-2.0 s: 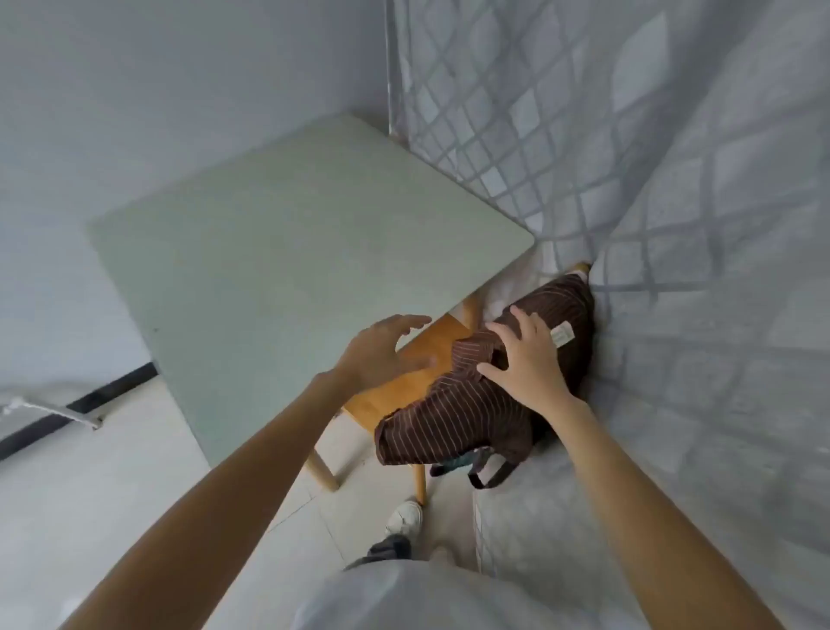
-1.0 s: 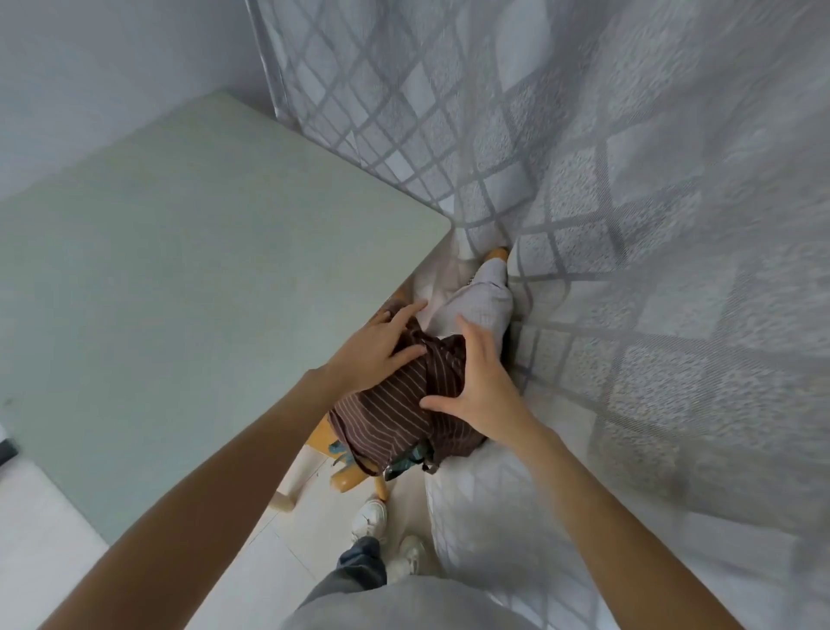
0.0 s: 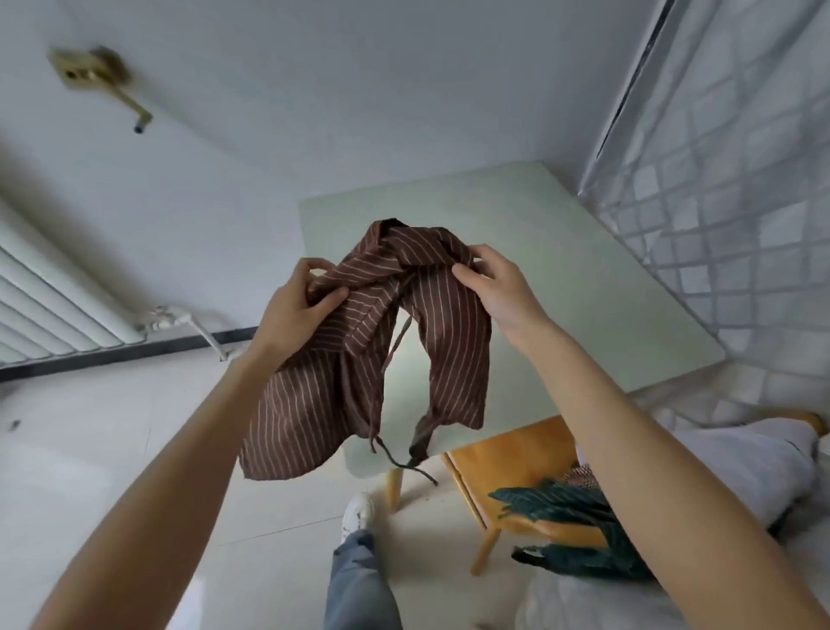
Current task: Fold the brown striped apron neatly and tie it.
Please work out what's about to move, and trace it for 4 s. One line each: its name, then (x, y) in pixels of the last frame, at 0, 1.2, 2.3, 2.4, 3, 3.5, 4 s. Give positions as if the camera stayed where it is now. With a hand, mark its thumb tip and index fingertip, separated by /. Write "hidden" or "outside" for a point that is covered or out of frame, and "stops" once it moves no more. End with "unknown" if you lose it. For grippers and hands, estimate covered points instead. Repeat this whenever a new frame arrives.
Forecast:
brown striped apron: (379, 305) (410, 338) (427, 246) (423, 264) (409, 291) (406, 283) (414, 275)
left hand: (349, 290)/(338, 272) (376, 335)/(402, 301) (382, 255)/(385, 262) (373, 281)/(378, 289) (397, 240)/(405, 236) (408, 233)/(412, 226) (424, 206)/(432, 197)
right hand: (453, 267)/(448, 255) (438, 336)/(445, 314) (470, 292)/(479, 275) (467, 320)/(470, 308) (454, 269)/(459, 262) (462, 216)/(462, 211) (510, 235)/(516, 228)

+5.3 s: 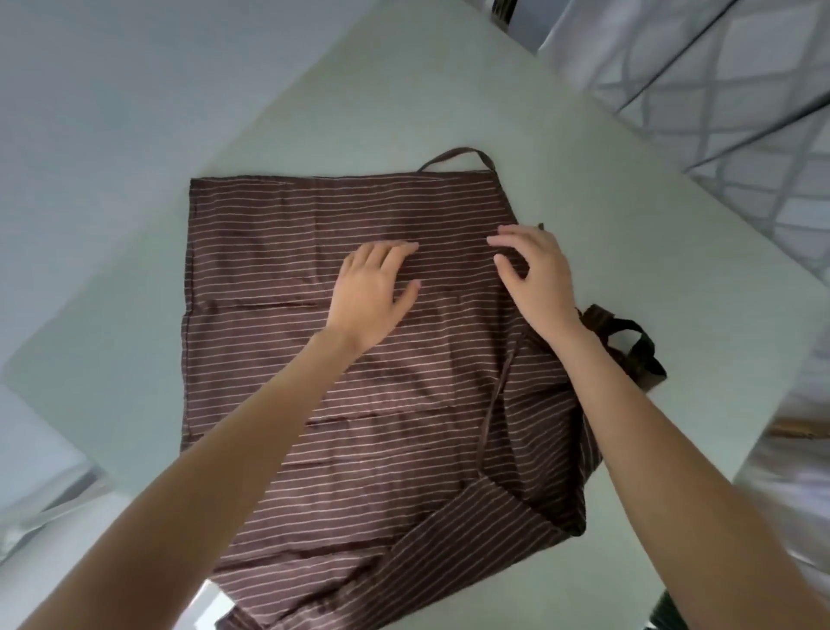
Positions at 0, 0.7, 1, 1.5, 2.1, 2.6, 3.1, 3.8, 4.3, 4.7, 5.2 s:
brown striped apron: (389, 390) (405, 395) (445, 409) (483, 400) (482, 399) (478, 380) (475, 396) (446, 425) (465, 553) (437, 558) (407, 382)
left hand: (418, 276)/(414, 242) (503, 421)/(495, 338) (617, 379)/(630, 354) (623, 325)/(646, 301) (635, 358)/(637, 347) (667, 389)/(664, 329) (608, 393)/(620, 361) (389, 620)/(361, 597) outside (244, 595)/(235, 567) (241, 279)/(243, 269)
right hand: (496, 254)/(491, 234) (704, 476)/(756, 439) (718, 412)/(736, 386) (817, 374)/(816, 370) (681, 328)/(672, 289) outside (656, 419)/(678, 372) (474, 538)/(464, 514) outside (611, 489)/(613, 467) (515, 240)/(523, 232)

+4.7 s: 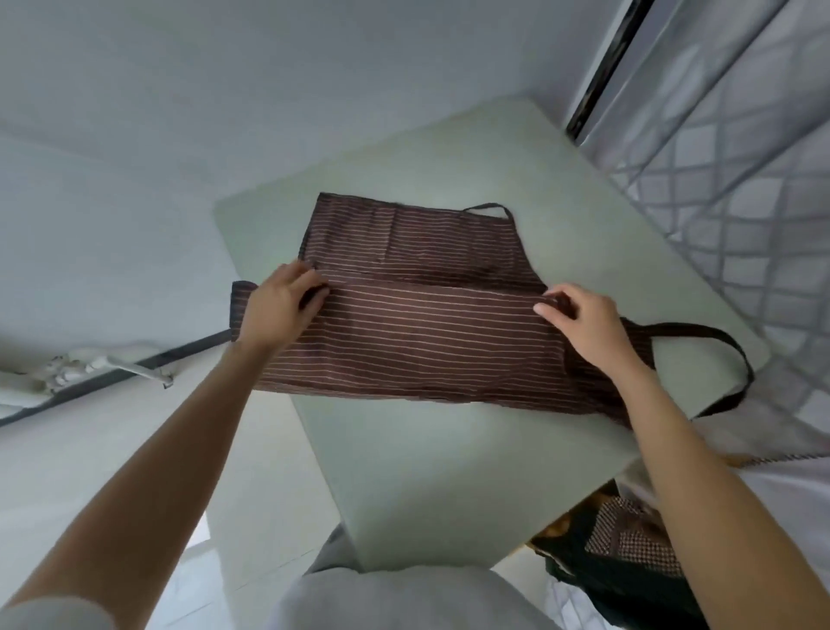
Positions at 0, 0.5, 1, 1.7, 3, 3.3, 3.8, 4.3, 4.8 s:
brown striped apron: (428, 318) (436, 286) (433, 288) (428, 287) (408, 304) (409, 312) (421, 315) (417, 317) (421, 326)
left hand: (326, 288)/(323, 283) (369, 187)/(370, 186) (373, 194)/(371, 195) (450, 324)/(452, 277) (531, 253)/(525, 246) (521, 347)/(525, 340) (475, 353)/(481, 347) (441, 393)/(454, 357) (378, 394)/(378, 363)
right hand: (537, 308)/(543, 304) (529, 218)/(536, 220) (520, 208)/(528, 214) (487, 335)/(515, 311) (570, 394)/(578, 390) (584, 377)/(583, 378) (586, 379)/(599, 371) (596, 427)/(611, 415) (468, 412)/(464, 409)

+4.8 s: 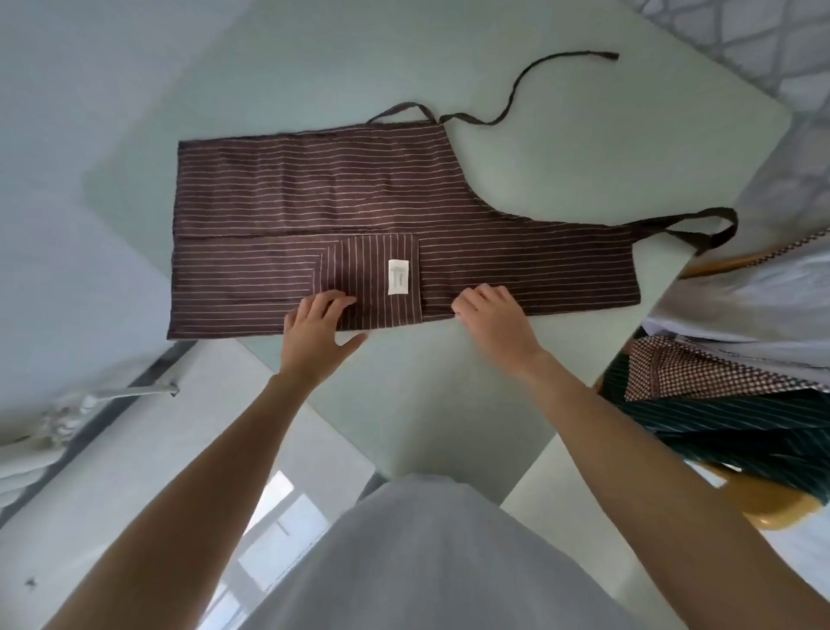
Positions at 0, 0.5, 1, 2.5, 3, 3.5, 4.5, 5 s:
brown striped apron: (383, 240) (407, 299) (405, 262) (390, 257) (383, 257) (386, 267) (465, 270) (469, 265)
left hand: (364, 333)/(351, 299) (312, 367)/(310, 360) (297, 221)/(302, 218) (393, 286)/(391, 228) (344, 270)/(339, 241) (186, 293)/(162, 308) (401, 306)/(369, 262) (396, 313)/(364, 277)
right hand: (468, 314)/(462, 313) (542, 327)/(550, 328) (507, 189)/(510, 190) (616, 196)/(620, 171) (444, 248)/(443, 239) (322, 296)/(322, 263) (507, 279)/(524, 272) (493, 266)/(517, 246)

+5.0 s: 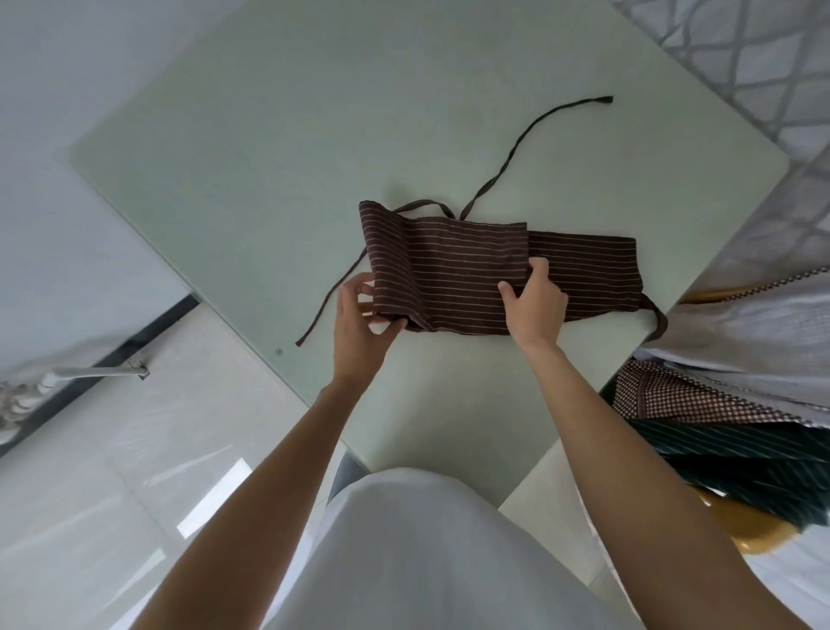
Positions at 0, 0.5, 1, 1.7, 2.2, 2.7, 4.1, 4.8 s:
brown striped apron: (480, 275) (508, 289) (517, 292) (498, 308) (509, 337) (504, 319) (508, 287) (486, 342)
left hand: (405, 318)/(376, 279) (398, 323)/(419, 305) (417, 267)/(438, 244) (412, 401)/(422, 389) (472, 342)/(471, 335) (474, 257)/(472, 257) (473, 265)/(449, 263) (507, 391)/(509, 318)
right hand: (504, 279)/(528, 261) (620, 289)/(625, 293) (575, 302)/(581, 287) (539, 364)/(534, 335) (543, 389)/(543, 386) (557, 348)/(565, 346) (554, 274)/(576, 264) (525, 370)/(529, 348)

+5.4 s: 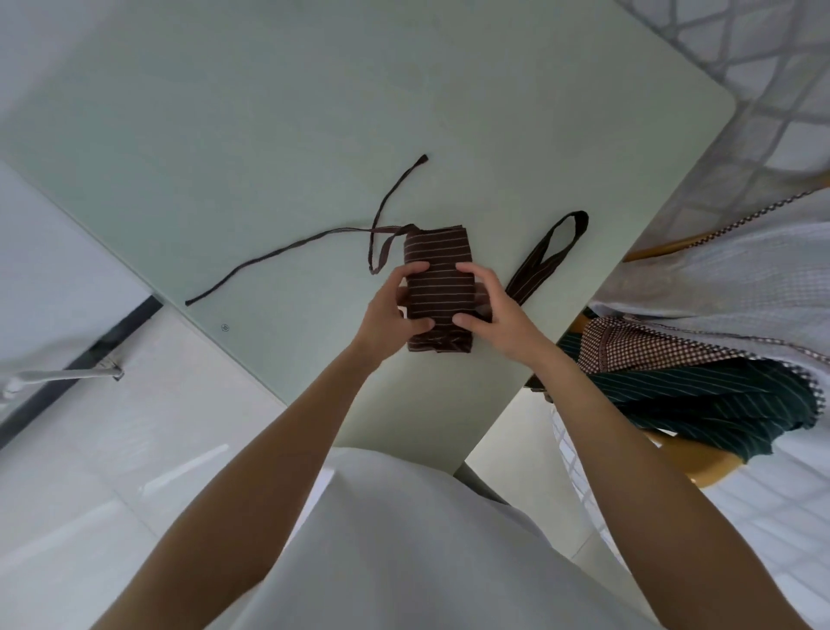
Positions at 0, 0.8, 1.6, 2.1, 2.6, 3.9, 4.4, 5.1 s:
brown striped apron: (438, 288) (434, 341) (518, 256) (463, 378) (525, 308) (357, 288) (377, 288) (384, 292)
left hand: (432, 326)/(426, 270) (425, 365)/(418, 325) (369, 324)/(372, 321) (437, 324)/(443, 311) (426, 336)/(448, 313) (333, 296)/(337, 283) (355, 310)/(355, 305) (325, 310)/(324, 311)
right hand: (452, 314)/(454, 267) (442, 357)/(447, 323) (505, 281)/(532, 262) (480, 382)/(469, 348) (535, 352)/(524, 281) (354, 290)/(384, 280) (370, 299)/(364, 292) (360, 295)/(354, 288)

